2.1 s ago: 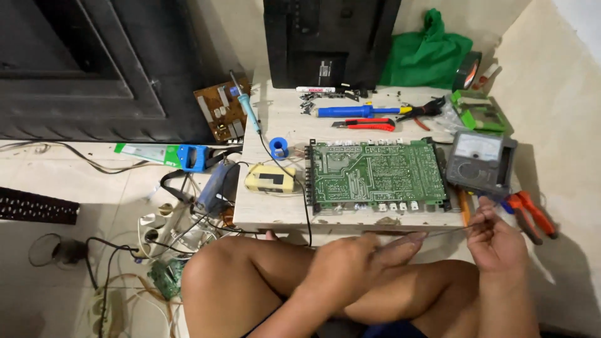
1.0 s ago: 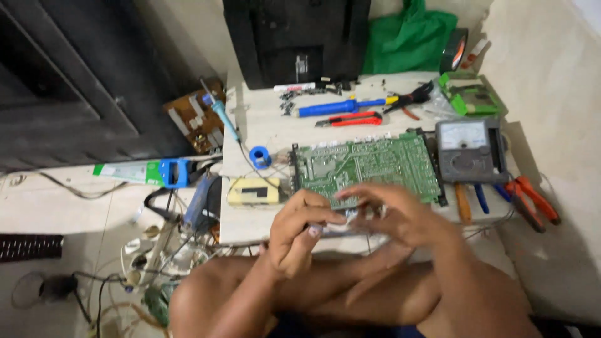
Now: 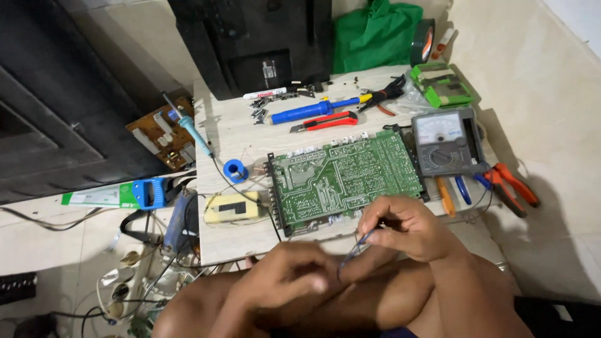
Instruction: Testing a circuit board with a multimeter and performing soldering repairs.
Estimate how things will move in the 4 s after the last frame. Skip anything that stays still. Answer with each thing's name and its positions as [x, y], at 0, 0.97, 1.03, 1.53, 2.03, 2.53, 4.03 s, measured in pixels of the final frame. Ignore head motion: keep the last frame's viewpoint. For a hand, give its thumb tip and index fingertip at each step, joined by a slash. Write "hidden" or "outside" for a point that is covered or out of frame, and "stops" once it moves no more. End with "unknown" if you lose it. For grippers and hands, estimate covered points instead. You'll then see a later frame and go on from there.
red multimeter probe: [376, 225] [402, 215] [425, 206] [439, 243] [524, 251] hidden [344, 270]
black multimeter probe: hidden [373, 238] [372, 243] [343, 247] hidden hidden hidden
left hand: [325, 281]/[332, 268] [324, 264]/[318, 271] [336, 278]/[326, 278] [381, 305]/[386, 237] [355, 258]/[351, 247] [370, 284]/[369, 275] [291, 269]/[294, 266]
right hand: [372, 240]/[372, 231] [425, 204]/[428, 197] [426, 197]/[435, 187] [581, 331]/[525, 291] [571, 261]/outside [397, 291]/[366, 246] [328, 270]/[302, 252]

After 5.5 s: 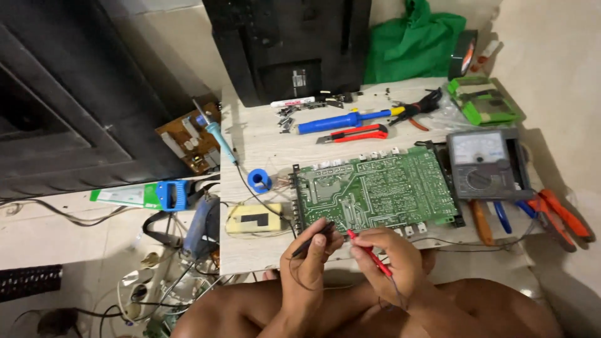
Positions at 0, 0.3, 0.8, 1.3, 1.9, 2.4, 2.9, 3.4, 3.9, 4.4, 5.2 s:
red multimeter probe: [371, 254] [366, 251] [371, 250] [370, 250] [369, 250] [349, 259] [349, 259] [349, 259] [348, 259] [349, 261] [339, 248]
black multimeter probe: [312, 240] [311, 245] [307, 243] [308, 243] [307, 243] [293, 249] [296, 250] [296, 249] [296, 249] [296, 251] [290, 239]
left hand: [320, 240]/[324, 223] [320, 245]/[324, 228] [314, 244]/[318, 228] [314, 244]/[319, 229] [315, 244]/[319, 228] [315, 241]/[309, 236] [323, 241]/[316, 239] [321, 242]/[314, 238] [321, 241]/[315, 239] [321, 243]/[315, 240] [314, 232]/[308, 228]
right hand: [355, 255]/[360, 240] [353, 251]/[355, 240] [356, 248]/[358, 238] [355, 248]/[358, 240] [353, 246]/[357, 239] [354, 266]/[346, 241] [508, 157]/[521, 155] [503, 159]/[513, 155] [503, 162]/[510, 157] [505, 165]/[511, 159] [354, 237]/[341, 231]

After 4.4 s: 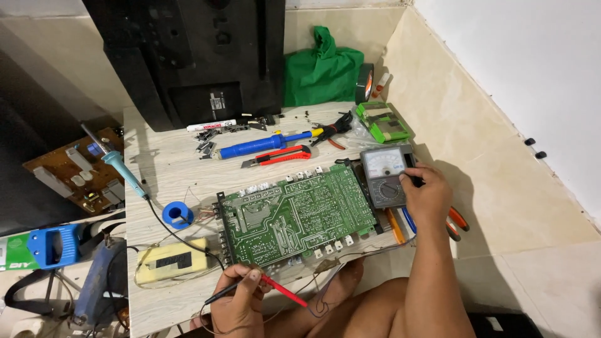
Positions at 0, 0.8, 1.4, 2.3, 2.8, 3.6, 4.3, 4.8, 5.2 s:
red multimeter probe: [284, 290] [272, 280] [297, 252] [275, 257] [274, 255] stops
black multimeter probe: [226, 290] [217, 280] [189, 280] [209, 276] [214, 273] stops
left hand: [253, 276]/[246, 273] [244, 267]/[237, 264] [217, 264]/[213, 250] [224, 267]/[218, 257] [227, 270]/[224, 256] stops
right hand: [404, 180]/[408, 174] [286, 265]/[273, 261] [280, 253]/[278, 244] [262, 255]/[261, 252] [263, 259]/[257, 250] stops

